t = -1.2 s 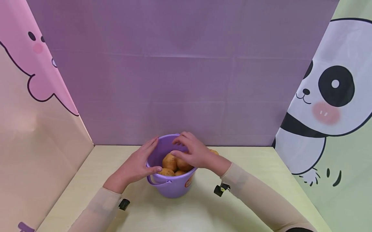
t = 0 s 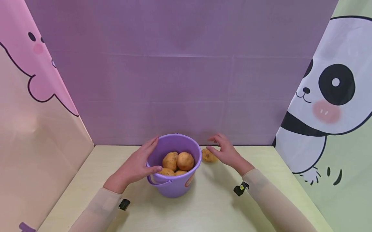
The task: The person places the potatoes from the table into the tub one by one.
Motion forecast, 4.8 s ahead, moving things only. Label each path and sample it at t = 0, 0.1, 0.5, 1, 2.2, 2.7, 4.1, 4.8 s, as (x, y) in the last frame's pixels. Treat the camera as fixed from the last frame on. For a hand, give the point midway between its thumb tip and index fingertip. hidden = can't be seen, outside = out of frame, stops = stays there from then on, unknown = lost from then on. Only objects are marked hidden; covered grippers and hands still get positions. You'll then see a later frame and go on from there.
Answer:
yellow-brown potato: (209, 155) (209, 155) (209, 155) (209, 154) (208, 153) (209, 153) (214, 145) (213, 142)
right hand: (202, 144) (202, 144) (200, 147) (199, 148) (197, 152) (198, 151) (203, 144) (201, 141)

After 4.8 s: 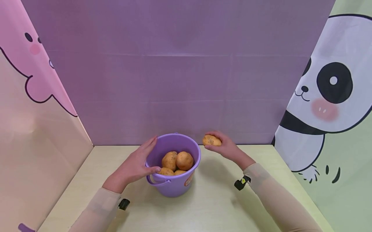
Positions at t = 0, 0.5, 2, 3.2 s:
yellow-brown potato: (212, 141) (208, 137) (180, 141) (168, 146)
right hand: (200, 140) (196, 137) (169, 143) (158, 148)

